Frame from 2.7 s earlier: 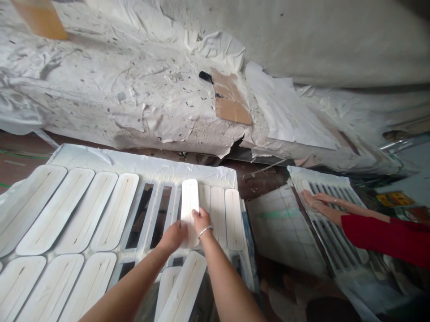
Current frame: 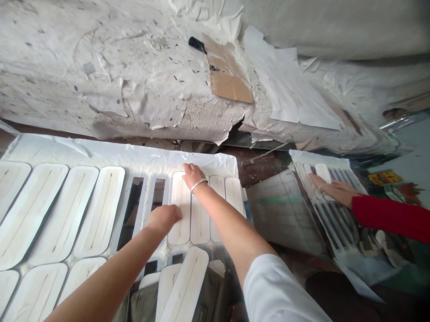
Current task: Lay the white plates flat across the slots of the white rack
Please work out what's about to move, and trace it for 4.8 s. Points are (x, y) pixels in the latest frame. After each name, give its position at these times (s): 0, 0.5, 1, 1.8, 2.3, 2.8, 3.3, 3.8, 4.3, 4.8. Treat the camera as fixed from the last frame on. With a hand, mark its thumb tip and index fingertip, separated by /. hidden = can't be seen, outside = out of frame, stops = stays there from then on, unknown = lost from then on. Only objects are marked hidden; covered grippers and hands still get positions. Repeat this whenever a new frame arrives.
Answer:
white oblong plate: (185, 286) (173, 316) outside (179, 222) (161, 209) (154, 212) stops
left hand: (178, 216)/(173, 215) (170, 288)/(172, 267) unknown
right hand: (184, 174)/(183, 169) (198, 261)/(200, 255) outside/(148, 306) (169, 224)/(197, 207) (172, 205)/(177, 196) (172, 208)/(169, 202) (175, 214)/(171, 208) (170, 220)/(169, 208) (173, 220)/(171, 214) (172, 236)/(170, 229)

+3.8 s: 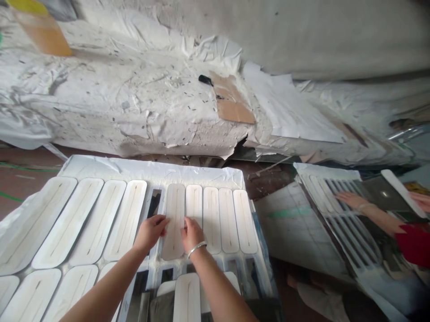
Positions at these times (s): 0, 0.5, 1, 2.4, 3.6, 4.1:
white oblong plate: (174, 221) (175, 221) (172, 220) (171, 223) (104, 230) (104, 230)
white oblong plate: (187, 301) (187, 301) (187, 301) (187, 301) outside (144, 223)
left hand: (168, 219)/(166, 222) (169, 221)/(164, 226) (166, 219)/(163, 225) (166, 243)/(170, 224) outside (132, 233)/(142, 224)
right hand: (184, 230)/(182, 219) (186, 230)/(184, 224) (185, 246)/(183, 240) (164, 203)/(167, 189) (181, 309)/(181, 307) (156, 197)/(159, 200)

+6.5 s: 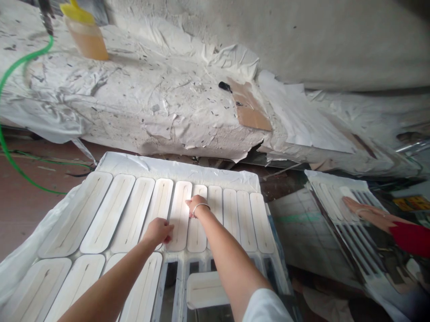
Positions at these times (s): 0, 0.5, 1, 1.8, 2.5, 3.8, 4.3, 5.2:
left hand: (171, 224)/(169, 230) (169, 224)/(165, 234) (170, 225)/(168, 234) (169, 228)/(170, 212) (166, 243)/(169, 221) outside outside outside
right hand: (184, 202)/(188, 209) (185, 202)/(186, 209) (182, 197)/(185, 190) (175, 206)/(178, 191) (173, 208)/(173, 195) unknown

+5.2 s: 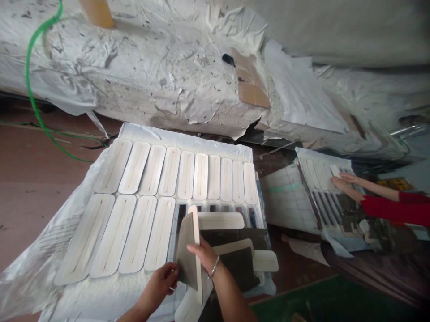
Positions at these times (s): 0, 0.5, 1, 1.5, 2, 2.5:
white plate with dark pouch: (194, 250) (194, 247) (182, 232) (179, 235) stops
left hand: (181, 269)/(178, 271) (180, 241)/(182, 238) (179, 228)/(176, 235) (175, 225)/(169, 235) (174, 221)/(173, 221) (177, 225)/(178, 211)
right hand: (191, 239)/(188, 238) (188, 239)/(188, 235) (176, 237)/(192, 224) (189, 236)/(187, 233) stops

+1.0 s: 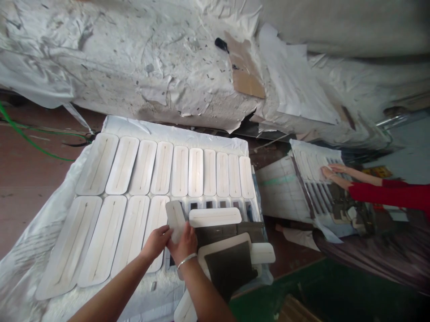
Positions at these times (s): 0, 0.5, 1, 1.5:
left hand: (174, 228)/(172, 235) (170, 225)/(164, 236) (169, 221)/(168, 220) (172, 224)/(173, 210)
right hand: (172, 237)/(188, 222) (185, 234)/(183, 231) stops

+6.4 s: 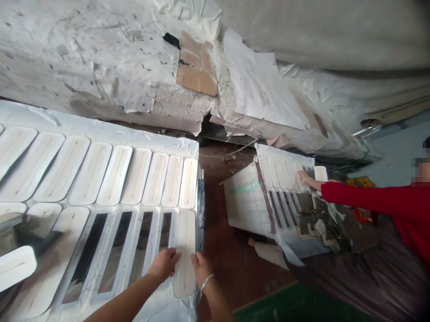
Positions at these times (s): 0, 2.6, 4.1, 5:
white oblong plate: (13, 267) hidden (167, 247) (162, 249)
left hand: (178, 253)/(175, 262) (136, 263)/(128, 248) (158, 240)/(159, 244) (161, 243)/(154, 246)

